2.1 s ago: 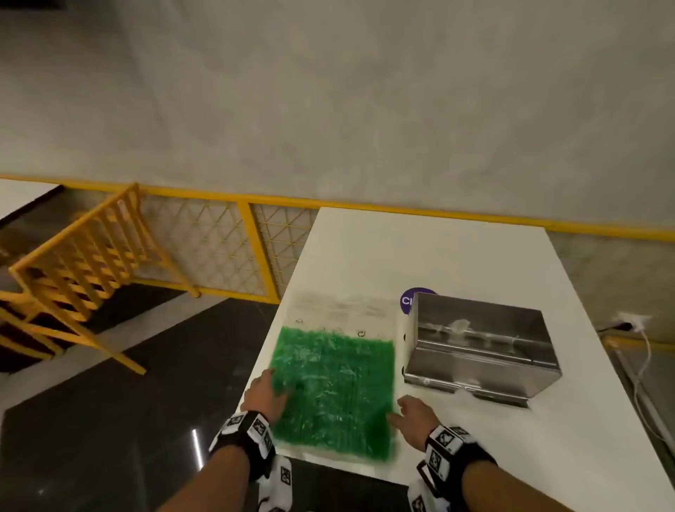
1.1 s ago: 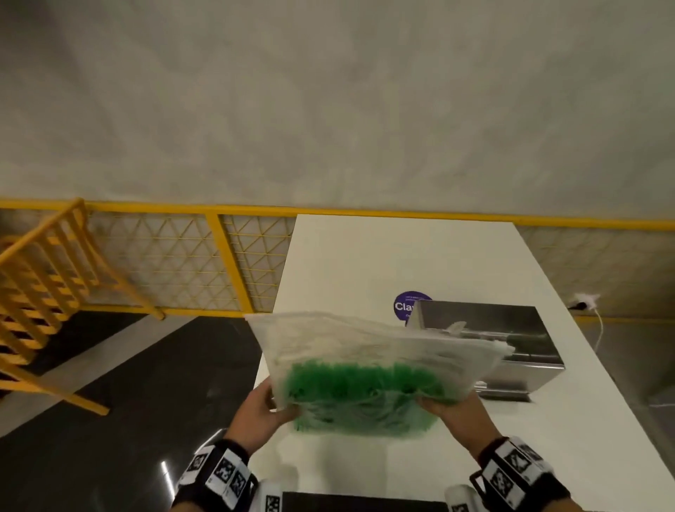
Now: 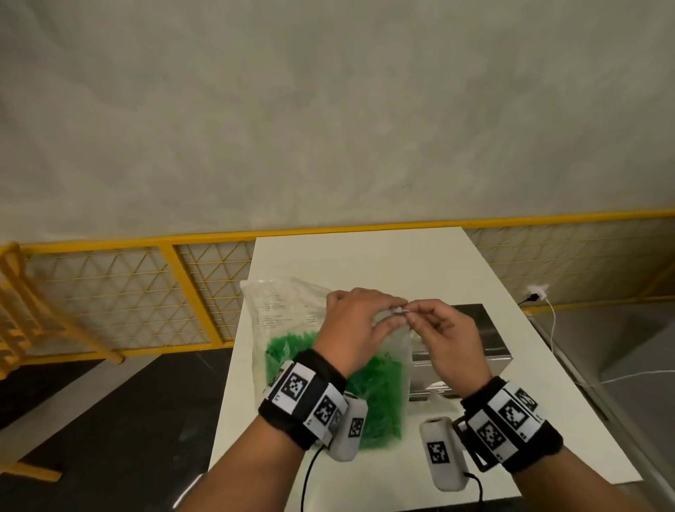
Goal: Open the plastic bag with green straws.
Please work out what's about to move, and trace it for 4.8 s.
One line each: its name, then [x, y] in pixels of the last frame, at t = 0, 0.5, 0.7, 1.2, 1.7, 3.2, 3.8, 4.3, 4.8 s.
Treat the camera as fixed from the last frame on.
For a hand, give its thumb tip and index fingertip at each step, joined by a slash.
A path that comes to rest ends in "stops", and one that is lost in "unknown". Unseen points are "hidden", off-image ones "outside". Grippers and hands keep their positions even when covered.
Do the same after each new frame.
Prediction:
clear plastic zip bag: [322, 359] [344, 373] [341, 376] [343, 375] [344, 380] [338, 369] [346, 391] [351, 403] [354, 411]
bunch of green straws: [353, 391] [337, 403] [331, 405] [334, 404] [341, 405] [330, 389] [342, 402] stops
left hand: [408, 313]/[409, 301] [292, 313]/[288, 306] [240, 320]/[242, 318] [315, 422]/[302, 373] [332, 427]/[323, 386] [331, 409]/[324, 378] [352, 450]/[322, 415] [341, 444]/[328, 377] [329, 407]/[319, 379]
right hand: [407, 317]/[404, 311] [444, 312]/[444, 310] [454, 312]/[454, 312] [444, 333]/[447, 318] [349, 426]/[353, 382] [345, 408]/[351, 382] [340, 429]/[351, 376] [344, 451]/[346, 410] [338, 451]/[344, 426]

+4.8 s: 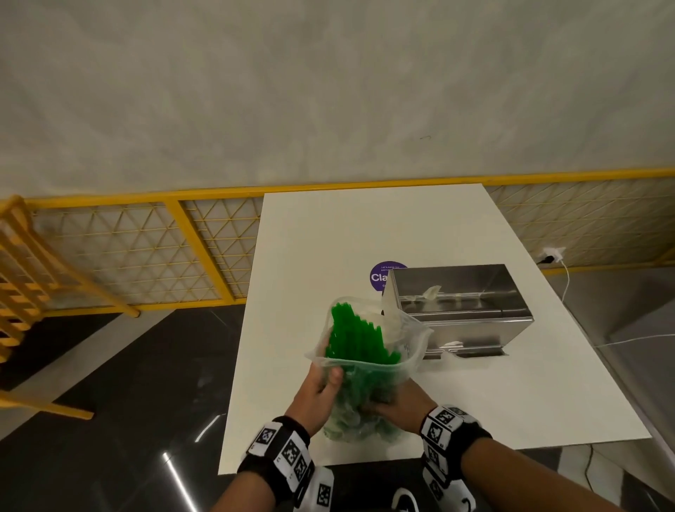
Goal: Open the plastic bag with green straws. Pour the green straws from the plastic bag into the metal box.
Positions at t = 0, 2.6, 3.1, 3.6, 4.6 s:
clear plastic zip bag: [369, 367] [343, 392] [362, 322] [439, 267] [468, 272]
bunch of green straws: [359, 357] [333, 354] [387, 292] [450, 269] [440, 288]
left hand: [345, 363]/[334, 336] [341, 403]/[340, 386] [368, 334]/[340, 288] [398, 328]/[396, 259] [424, 298]/[449, 237]

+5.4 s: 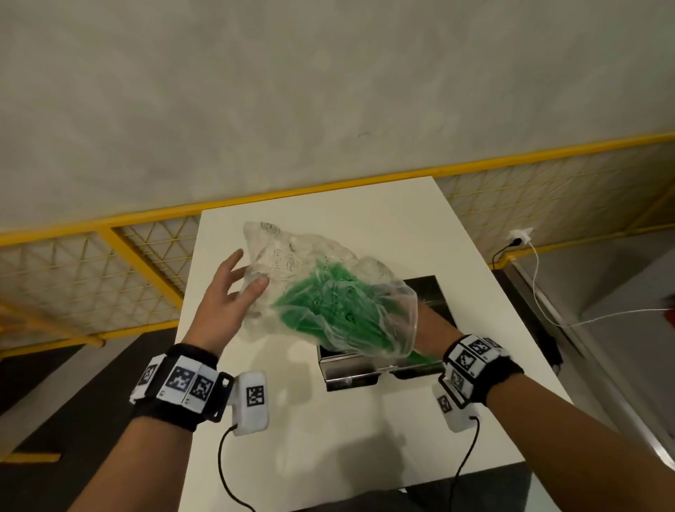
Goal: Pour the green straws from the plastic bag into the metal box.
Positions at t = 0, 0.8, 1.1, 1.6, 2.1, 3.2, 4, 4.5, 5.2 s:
clear plastic zip bag: [327, 293] [312, 306] [312, 306] [312, 306] [312, 306] [312, 306] [312, 306] [296, 302] [309, 297]
left hand: [266, 278]/[242, 248] [194, 349]/[212, 330] [358, 397]/[365, 394] [388, 352]/[388, 356] [389, 349]/[391, 341] [383, 355]/[393, 349] [243, 325]/[251, 342] [235, 317]/[234, 311] [241, 302]/[232, 295]
right hand: [384, 322]/[381, 317] [408, 382]/[403, 354] [409, 380]/[403, 352] [389, 348]/[393, 341] [394, 358]/[377, 331] [393, 362]/[390, 348] [384, 334]/[369, 322] unknown

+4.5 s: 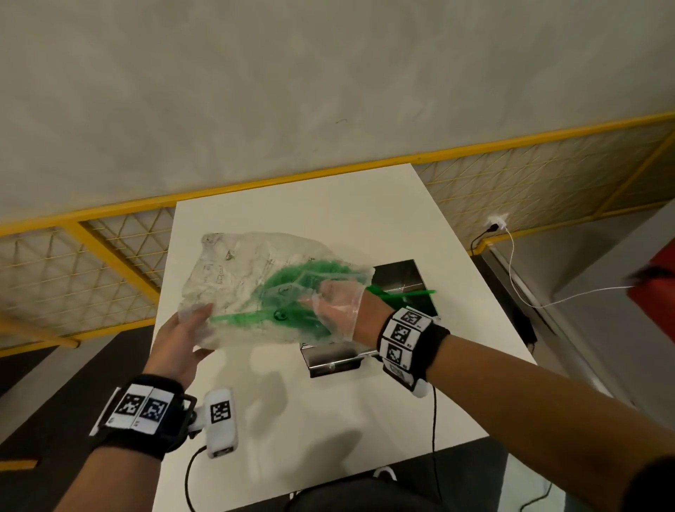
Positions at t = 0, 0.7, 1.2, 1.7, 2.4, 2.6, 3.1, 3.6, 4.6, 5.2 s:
clear plastic zip bag: [274, 288] [287, 283] [286, 279] [288, 269] [221, 241] [225, 257] [119, 223] [128, 343] [216, 349] [213, 348]
bunch of green straws: [312, 295] [315, 292] [325, 292] [325, 298] [327, 298] [326, 298] [325, 298] [326, 298] [333, 298] [326, 298]
left hand: [213, 307]/[212, 302] [218, 292]/[209, 285] [210, 274]/[187, 261] [241, 276]/[228, 256] [168, 234]/[155, 213] [185, 257]/[182, 251] [63, 230]/[69, 213] [89, 377]/[98, 370] [143, 386]/[118, 368] [138, 358]/[117, 348]

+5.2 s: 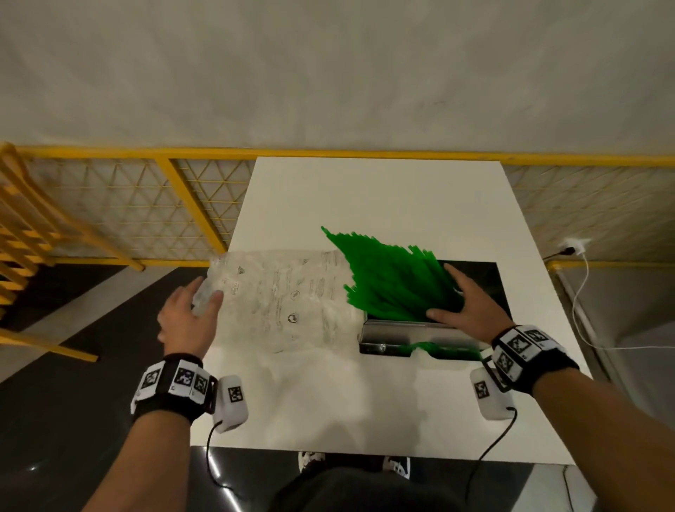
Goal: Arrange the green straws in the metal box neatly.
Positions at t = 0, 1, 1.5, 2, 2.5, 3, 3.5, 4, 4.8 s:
bunch of green straws: [395, 280] [395, 279] [395, 284] [414, 280] [416, 278] [415, 275] [416, 282] [402, 285] [409, 281]
left hand: [219, 292]/[201, 278] [340, 256]/[345, 254] [365, 252]/[348, 236] [392, 281]/[371, 262] [372, 280]/[370, 270] [371, 286]/[350, 253] [404, 311]/[368, 258] [394, 301]/[380, 259] [412, 311]/[400, 264]
right hand: [427, 314]/[443, 265] [430, 301]/[435, 263] [428, 305]/[423, 277] [404, 326]/[408, 299] [392, 319]/[395, 289] [404, 313]/[403, 285] [446, 282]/[481, 246] [428, 308]/[428, 274] [429, 308]/[423, 268]

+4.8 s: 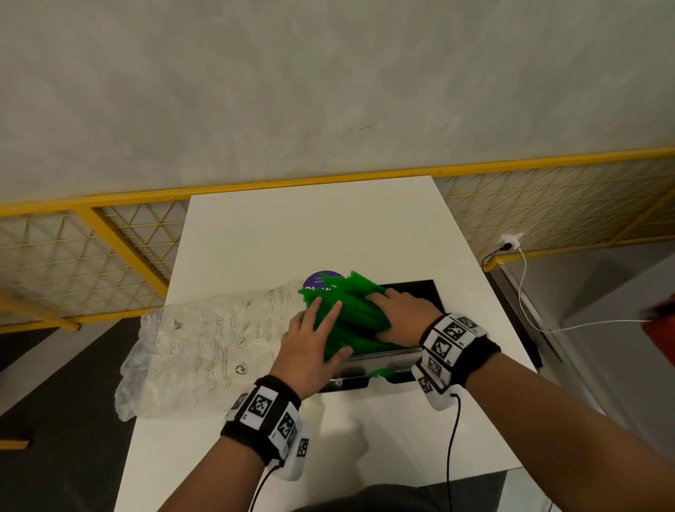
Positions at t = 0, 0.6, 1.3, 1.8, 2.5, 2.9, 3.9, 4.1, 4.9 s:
left hand: [354, 348]/[338, 298] [326, 331]/[314, 330] [305, 323]/[301, 308] [336, 342]/[311, 300] [317, 309]/[311, 294] [269, 278]/[270, 278] [338, 318]/[316, 294] [324, 317]/[310, 314] [316, 335]/[322, 327]
right hand: [374, 336]/[365, 295] [346, 362]/[350, 329] [341, 346]/[332, 317] [354, 346]/[356, 311] [364, 344]/[360, 319] [362, 344]/[362, 320] [374, 346]/[372, 311] [370, 346]/[372, 317] [351, 353]/[358, 313]

